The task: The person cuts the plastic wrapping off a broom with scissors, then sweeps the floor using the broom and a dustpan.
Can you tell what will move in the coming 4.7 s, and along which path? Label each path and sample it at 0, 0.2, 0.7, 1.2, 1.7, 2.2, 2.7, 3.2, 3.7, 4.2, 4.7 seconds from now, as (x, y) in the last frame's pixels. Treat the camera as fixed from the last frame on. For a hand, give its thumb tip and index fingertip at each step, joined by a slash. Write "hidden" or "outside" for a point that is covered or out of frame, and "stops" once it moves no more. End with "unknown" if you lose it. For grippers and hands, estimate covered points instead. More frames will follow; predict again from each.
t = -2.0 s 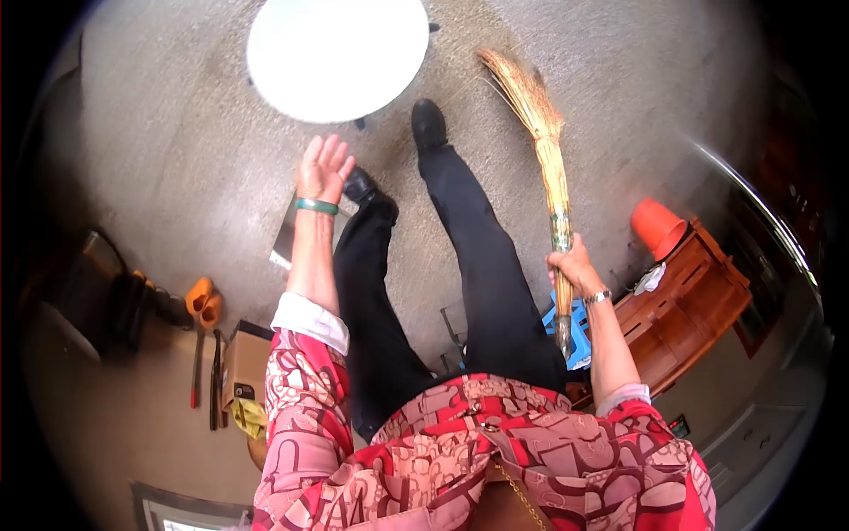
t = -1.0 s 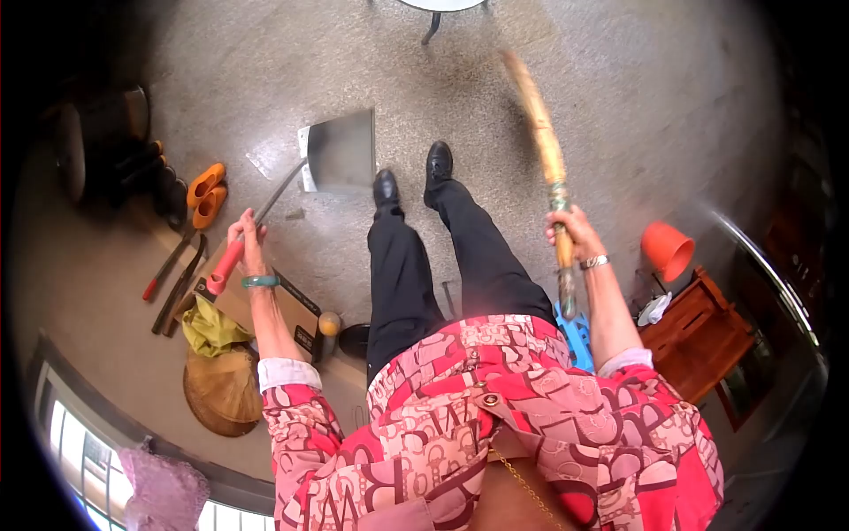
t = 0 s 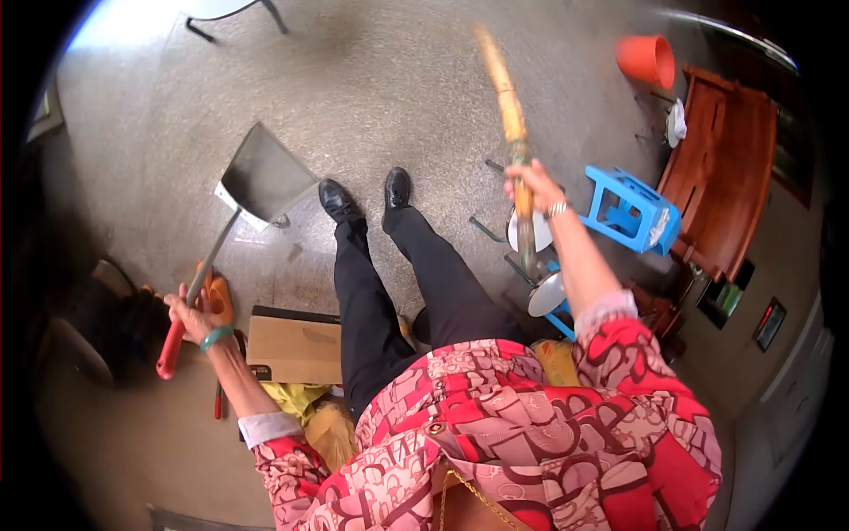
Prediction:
straw broom: (513, 126) (505, 116) (441, 164) (405, 64) (350, 116) (193, 104) (134, 136) (143, 202) (190, 202) (222, 252) (233, 248)
metal dustpan with long red-grip handle: (261, 181) (266, 176) (271, 176) (267, 176) (255, 177) (224, 187) (209, 206) (242, 226) (264, 221) (282, 226) (309, 220)
left hand: (169, 298)/(178, 294) (171, 293)/(178, 289) (176, 294)/(182, 293) (181, 290)/(182, 294) (174, 292)/(183, 291) (176, 320)/(186, 313) (208, 329)/(228, 318) (274, 314)/(290, 289) (317, 285)/(323, 260) (376, 246)/(372, 226) (412, 221)/(405, 200)
right hand: (504, 170)/(511, 166) (489, 157)/(493, 158) (484, 245)/(483, 217) (417, 117)/(431, 94) (419, 187)/(416, 150) (261, 111)/(270, 92) (164, 124)/(155, 112) (154, 146)/(143, 159) (185, 148)/(180, 149) (202, 198)/(200, 198) (203, 198)/(206, 224)

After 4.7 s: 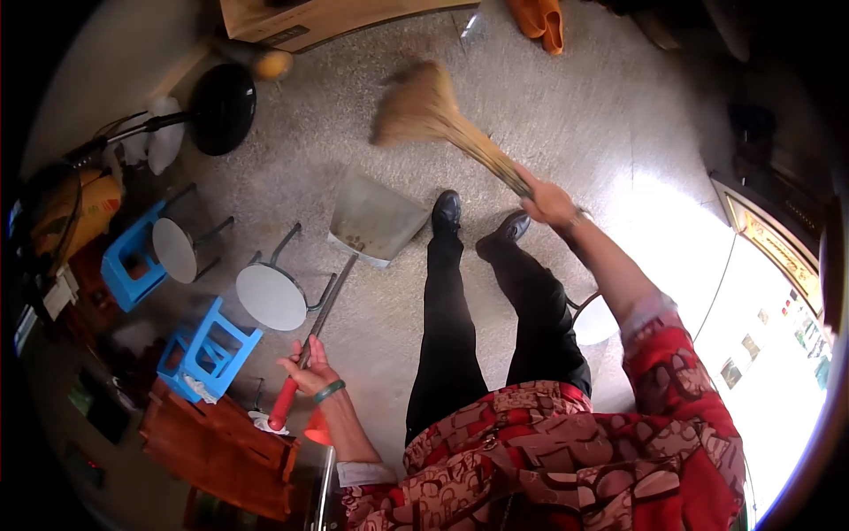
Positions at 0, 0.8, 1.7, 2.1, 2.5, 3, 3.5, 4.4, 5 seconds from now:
straw broom: (462, 133) (432, 104) (316, 160) (429, 143) (369, 112) (279, 169) (294, 172) (418, 152) (337, 183)
metal dustpan with long red-grip handle: (373, 219) (363, 216) (335, 224) (328, 234) (316, 260) (330, 284) (333, 281) (361, 324) (364, 322)
left hand: (277, 356)/(296, 352) (287, 349)/(304, 348) (296, 350)/(308, 347) (295, 362)/(311, 359) (313, 381)/(328, 372) (337, 394)/(349, 389) (336, 395)/(352, 387) (380, 432)/(395, 421) (374, 445)/(390, 435)
right hand: (525, 198)/(514, 160) (473, 168)/(476, 137) (365, 190)/(350, 161) (493, 180)/(478, 147) (431, 131)/(424, 105) (314, 176)/(308, 157) (335, 166)/(315, 156) (473, 171)/(471, 148) (398, 193)/(387, 171)

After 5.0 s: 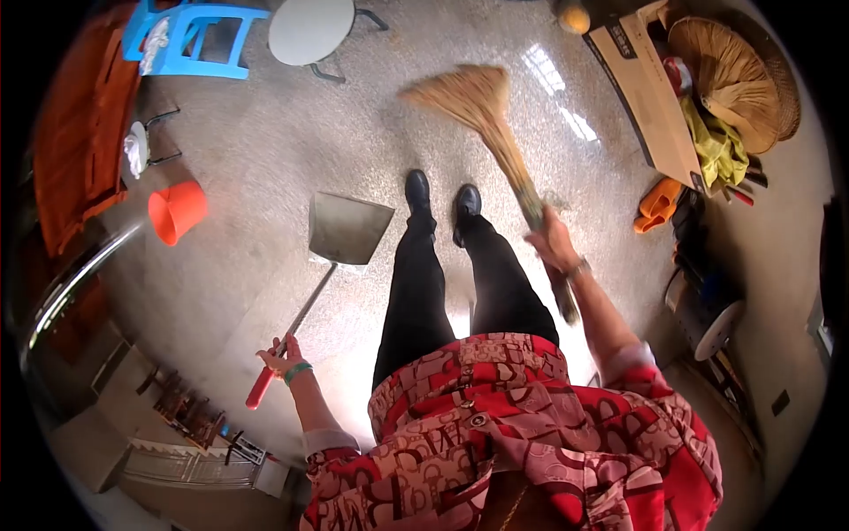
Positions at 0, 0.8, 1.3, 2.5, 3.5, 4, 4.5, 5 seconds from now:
straw broom: (504, 149) (573, 230) (580, 195) (536, 303) (526, 282) (532, 320) (492, 319) (456, 296)
metal dustpan with long red-grip handle: (346, 230) (371, 183) (406, 162) (514, 187) (476, 173) (464, 167) (457, 166) (416, 156)
left hand: (254, 351)/(272, 349) (238, 273)/(258, 277) (274, 217)/(284, 224) (576, 263)/(558, 251) (501, 211)/(484, 206) (467, 199)/(451, 191) (433, 191)/(419, 178) (375, 176)/(365, 168)
right hand: (527, 236)/(540, 212) (603, 305)/(598, 271) (575, 268)/(591, 241) (506, 337)/(509, 326) (495, 340)/(505, 321) (494, 332)/(511, 329) (454, 358)/(472, 341) (426, 328)/(442, 316)

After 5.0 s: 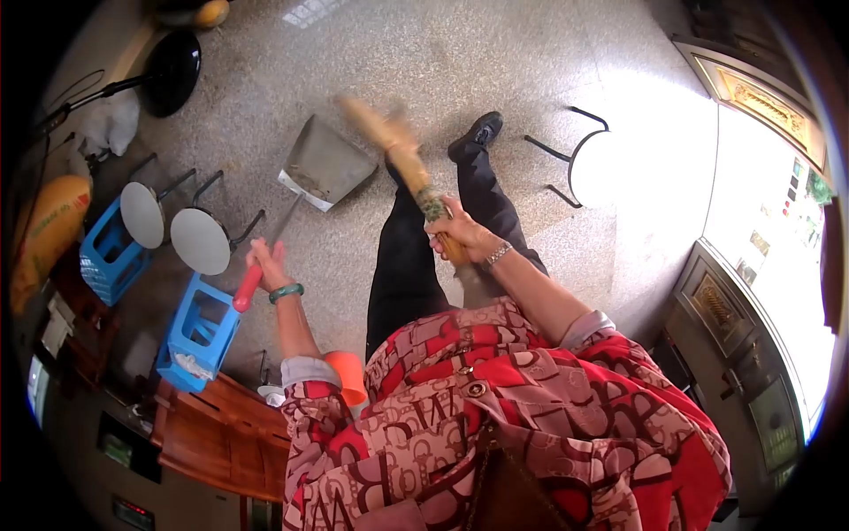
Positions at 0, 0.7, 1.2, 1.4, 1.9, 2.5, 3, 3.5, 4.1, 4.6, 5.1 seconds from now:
straw broom: (414, 175) (603, 78) outside outside outside outside outside outside outside outside outside
metal dustpan with long red-grip handle: (324, 165) (330, 114) (342, 46) (344, 19) outside outside outside stops
left hand: (251, 241)/(257, 242) (220, 193)/(232, 197) (223, 44)/(230, 68) (221, 5)/(227, 31) outside outside outside outside outside outside outside
right hand: (431, 225)/(444, 196) (606, 96)/(597, 102) (526, 10)/(539, 8) outside outside outside outside outside outside outside outside

